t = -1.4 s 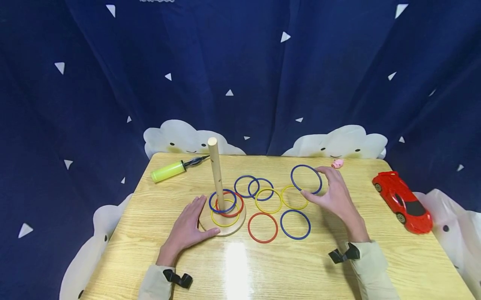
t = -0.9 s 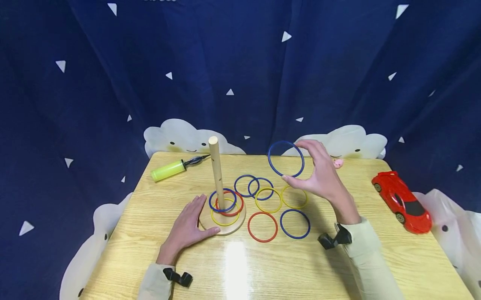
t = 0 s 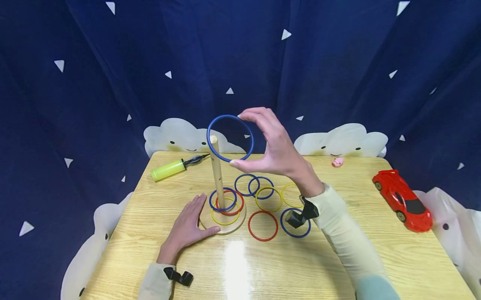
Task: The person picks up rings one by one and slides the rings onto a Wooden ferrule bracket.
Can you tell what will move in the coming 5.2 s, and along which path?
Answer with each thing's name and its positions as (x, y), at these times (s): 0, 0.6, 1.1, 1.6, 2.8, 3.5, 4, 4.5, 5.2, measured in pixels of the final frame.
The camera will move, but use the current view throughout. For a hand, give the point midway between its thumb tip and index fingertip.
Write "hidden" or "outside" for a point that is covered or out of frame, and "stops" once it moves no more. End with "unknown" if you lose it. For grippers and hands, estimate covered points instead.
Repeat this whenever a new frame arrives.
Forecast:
blue plastic ring: (231, 138) (219, 164) (224, 190) (226, 205) (218, 211) stops
right hand: (238, 141) (225, 164) (228, 188) (230, 205) (261, 213) (293, 219) (298, 222) stops

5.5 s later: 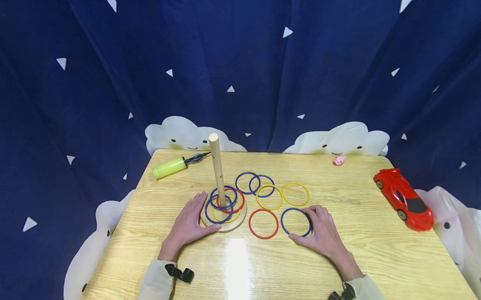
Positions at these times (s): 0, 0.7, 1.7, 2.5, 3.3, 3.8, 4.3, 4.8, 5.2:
blue plastic ring: (296, 222) (296, 222) (297, 222) (284, 194) (257, 159) (240, 145) (224, 145) (224, 158) (227, 176)
right hand: (298, 223) (299, 224) (299, 223) (287, 196) (262, 159) (245, 147) (230, 146) (230, 159) (230, 176)

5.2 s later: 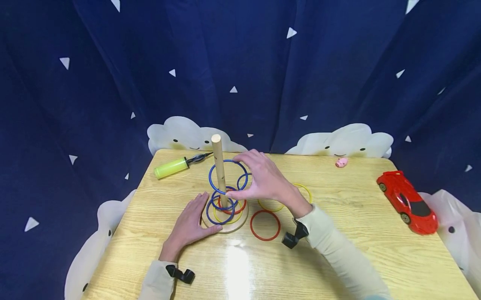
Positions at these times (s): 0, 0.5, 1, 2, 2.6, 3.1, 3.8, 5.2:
blue plastic ring: (228, 178) (229, 194) (230, 205) (231, 212) stops
right hand: (232, 177) (232, 195) (232, 204) (257, 200) (288, 192) (298, 192) (300, 195) (302, 196)

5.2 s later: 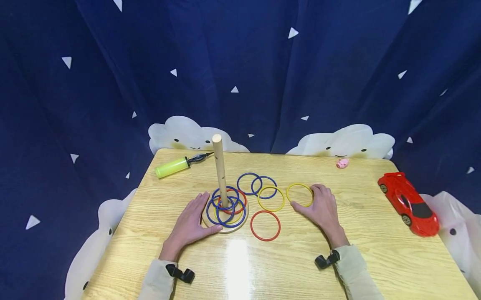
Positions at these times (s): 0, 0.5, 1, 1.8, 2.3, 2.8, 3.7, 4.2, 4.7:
yellow plastic ring: (300, 195) (300, 195) (300, 195) (298, 190) (283, 168) (259, 143) (224, 148) (225, 168) (231, 189)
right hand: (303, 196) (303, 196) (303, 196) (301, 191) (286, 170) (263, 145) (228, 150) (229, 167) (235, 188)

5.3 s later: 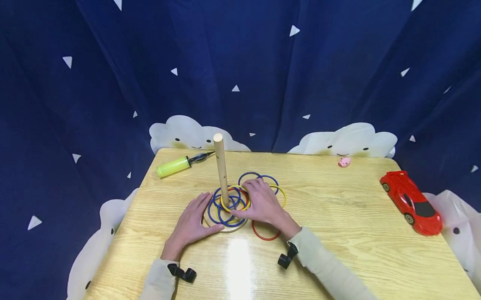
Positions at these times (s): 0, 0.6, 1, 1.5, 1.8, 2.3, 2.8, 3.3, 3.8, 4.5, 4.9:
right hand: (239, 198) (268, 192) (283, 195) (281, 198) stops

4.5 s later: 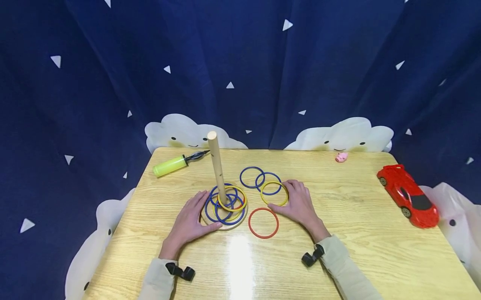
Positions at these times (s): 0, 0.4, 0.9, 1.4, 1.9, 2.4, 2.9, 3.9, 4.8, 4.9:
yellow plastic ring: (274, 194) (274, 194) (275, 194) (275, 194) (275, 180) (262, 160) (242, 138) (220, 188) (221, 195) (221, 195)
right hand: (277, 195) (278, 196) (278, 196) (278, 195) (279, 181) (265, 162) (247, 140) (223, 187) (250, 204) (258, 208)

